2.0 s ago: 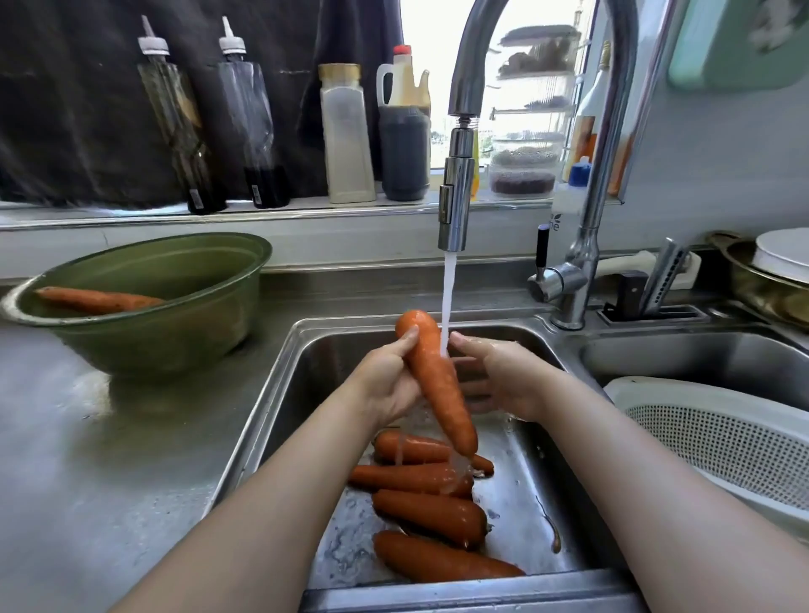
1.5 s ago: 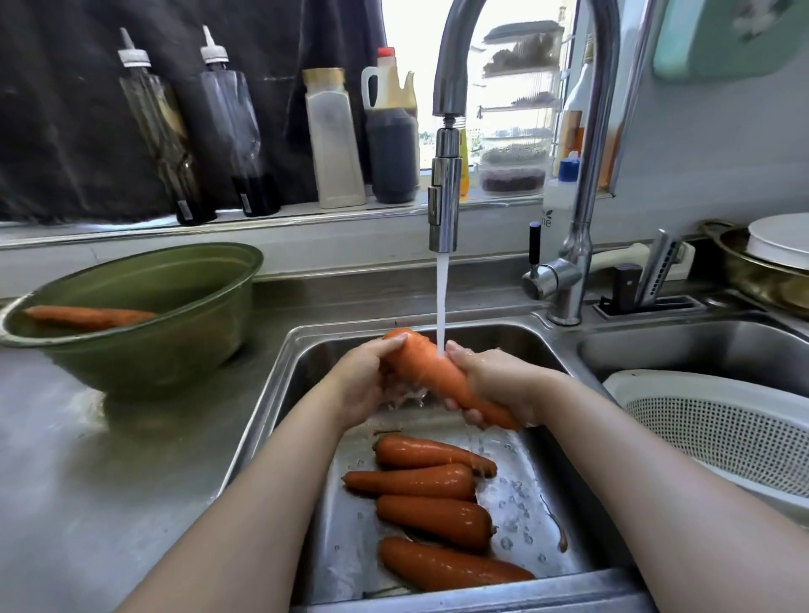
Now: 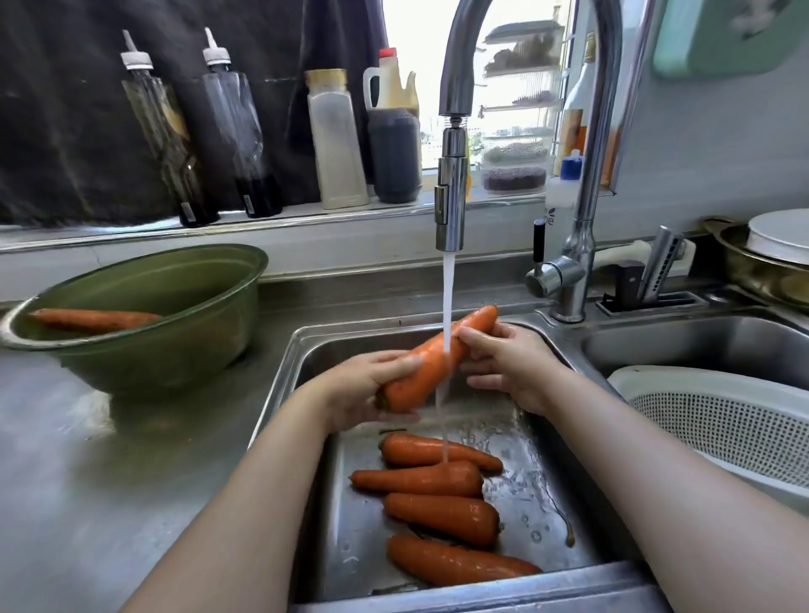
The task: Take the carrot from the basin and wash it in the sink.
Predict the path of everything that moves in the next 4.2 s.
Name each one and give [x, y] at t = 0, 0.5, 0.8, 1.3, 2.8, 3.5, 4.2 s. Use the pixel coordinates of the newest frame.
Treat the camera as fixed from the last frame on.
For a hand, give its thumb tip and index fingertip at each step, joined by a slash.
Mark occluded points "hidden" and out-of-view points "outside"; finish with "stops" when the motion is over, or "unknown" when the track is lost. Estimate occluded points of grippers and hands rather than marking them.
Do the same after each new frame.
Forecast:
large thick carrot: [435, 360] [436, 401] [428, 398] [429, 395] [414, 391] [413, 388] [426, 383]
left hand: [423, 363]/[425, 362] [445, 402]/[443, 414] [440, 399]/[436, 404] [431, 387]/[430, 398] [423, 415]/[414, 389] [416, 415]/[413, 380] [433, 407]/[425, 369]
right hand: [456, 333]/[459, 331] [447, 340]/[441, 362] [435, 349]/[429, 364] [441, 340]/[438, 363] [430, 370]/[423, 368] [421, 390]/[423, 368] [426, 351]/[441, 365]

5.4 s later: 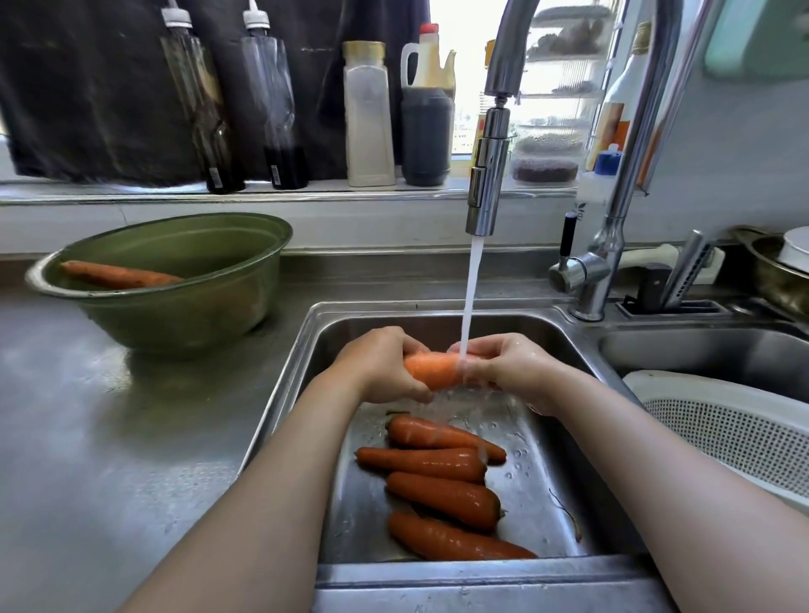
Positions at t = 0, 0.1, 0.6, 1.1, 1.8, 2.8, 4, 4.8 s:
large thick carrot: [434, 369] [433, 369] [439, 360] [437, 359] [434, 374] [426, 383] [434, 394] [427, 403]
left hand: [436, 394]/[433, 351] [439, 392]/[433, 351] [443, 388]/[433, 357] [441, 386]/[432, 358] [442, 399]/[439, 374] [430, 365]/[437, 391] [444, 341]/[452, 387] [451, 345]/[449, 388]
right hand: [453, 372]/[448, 355] [445, 363]/[452, 353] [455, 360]/[465, 351] [444, 360]/[462, 346] [440, 335]/[461, 348] [456, 346]/[448, 336] [460, 319]/[443, 338] [471, 314]/[456, 334]

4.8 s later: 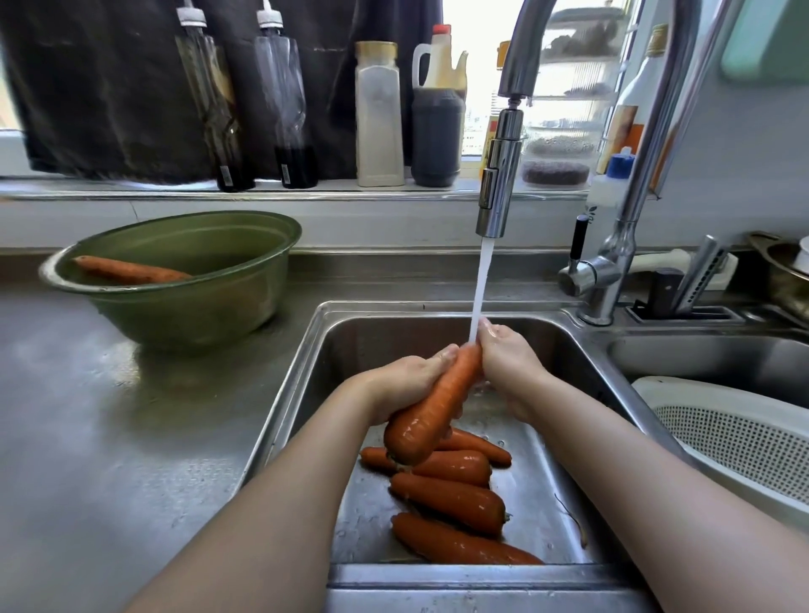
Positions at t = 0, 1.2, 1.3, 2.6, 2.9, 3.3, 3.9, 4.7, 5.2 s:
large thick carrot: [434, 404] [415, 402] [414, 401] [421, 405] [431, 410] [430, 414] [413, 412] [476, 404] [499, 402]
left hand: [458, 346]/[455, 389] [456, 368]/[450, 381] [455, 365]/[451, 380] [451, 332]/[462, 396] [469, 334]/[474, 390] [463, 341]/[473, 371] [458, 321]/[467, 374] [459, 319]/[478, 334] [481, 334]/[479, 316]
right hand: [479, 316]/[463, 336] [468, 333]/[451, 346] [475, 333]/[451, 344] [462, 320]/[451, 334] [472, 340]/[453, 329] [457, 325]/[448, 333] [454, 318]/[447, 329] [465, 388]/[452, 378] [469, 366]/[456, 375]

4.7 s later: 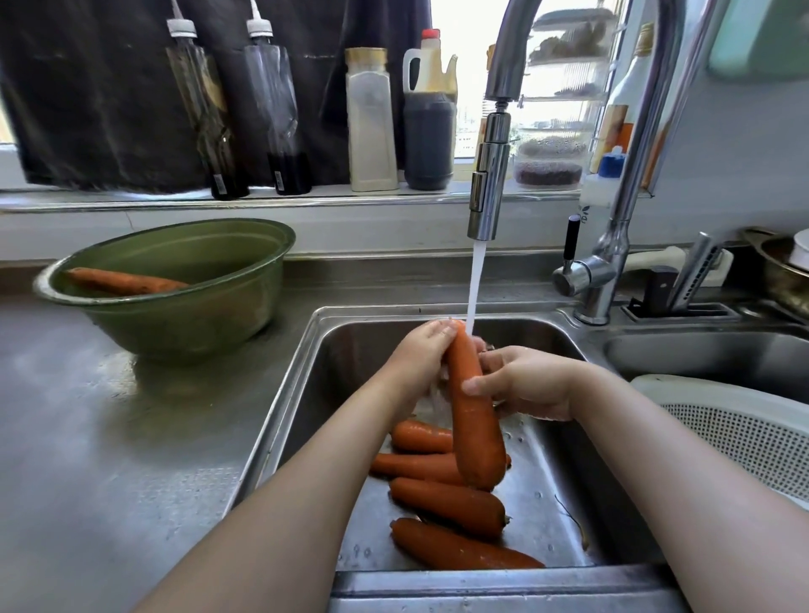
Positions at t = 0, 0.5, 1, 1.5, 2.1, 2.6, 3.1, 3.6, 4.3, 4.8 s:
large thick carrot: [473, 407] [495, 405] [516, 409] [497, 411] [477, 407] [442, 374] [425, 374] [441, 375] [420, 389] [428, 399]
left hand: [454, 322]/[474, 337] [476, 337]/[474, 319] [455, 327]/[473, 332] [458, 316]/[461, 328] [453, 310]/[457, 321] [431, 357]/[433, 374] [424, 351]/[418, 379] [445, 365]/[443, 377] [426, 347]/[434, 403] [444, 364]/[441, 417]
right hand: [461, 391]/[449, 381] [464, 369]/[452, 378] [461, 338]/[461, 388] [452, 336]/[444, 377] [452, 332]/[434, 359] [469, 345]/[478, 322] [484, 316]/[471, 323] [494, 307]/[486, 318] [472, 312]/[454, 326] [475, 335]/[456, 316]

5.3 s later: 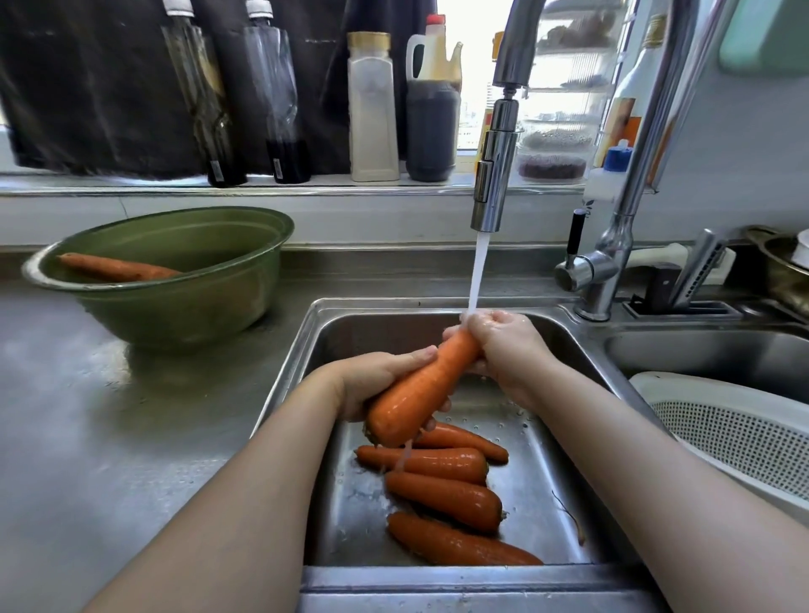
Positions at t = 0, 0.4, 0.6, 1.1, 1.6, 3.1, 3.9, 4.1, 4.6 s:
large thick carrot: [423, 388] [428, 383] [432, 369] [479, 357] [495, 366] [453, 370] [432, 477] stops
left hand: [437, 349]/[446, 389] [441, 337]/[453, 383] [441, 335]/[459, 379] [452, 319]/[467, 346] [470, 309]/[485, 312] [419, 319]/[406, 324] [415, 392]/[407, 392] [414, 347]/[404, 358] [191, 217]/[190, 228]
right hand: [461, 316]/[461, 316] [466, 304]/[468, 314] [459, 313]/[461, 306] [511, 342]/[512, 360] [501, 304]/[479, 341] [457, 378]/[453, 374] [434, 410]/[440, 415] [413, 361]/[413, 368] [218, 195]/[221, 209]

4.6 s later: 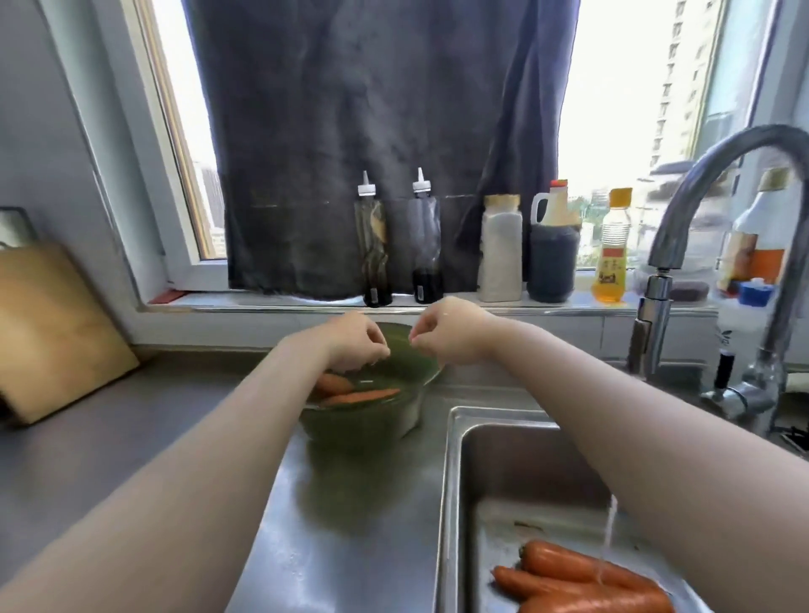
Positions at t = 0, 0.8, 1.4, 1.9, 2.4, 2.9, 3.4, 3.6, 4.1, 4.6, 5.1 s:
slimmer carrot: [330, 383] [352, 394] [504, 388] [623, 497] [602, 512] [593, 507] [612, 507] [634, 538] [668, 538] stops
left hand: [386, 351]/[387, 360] [353, 388]/[363, 357] [477, 395]/[482, 368] [606, 483]/[597, 500] [593, 477]/[586, 517] [595, 476]/[601, 496] [598, 480]/[587, 487] [613, 495]/[598, 493] [627, 461]/[653, 483] [614, 444]/[644, 468] [603, 453]/[632, 473]
right hand: [417, 340]/[412, 346] [380, 392]/[382, 393] [500, 372]/[496, 385] [617, 467]/[618, 474] [606, 500]/[608, 471] [595, 481]/[607, 454] [619, 465]/[619, 495] [605, 524]/[614, 535] [657, 573]/[636, 546] [651, 565]/[631, 538] [661, 573]/[638, 547]

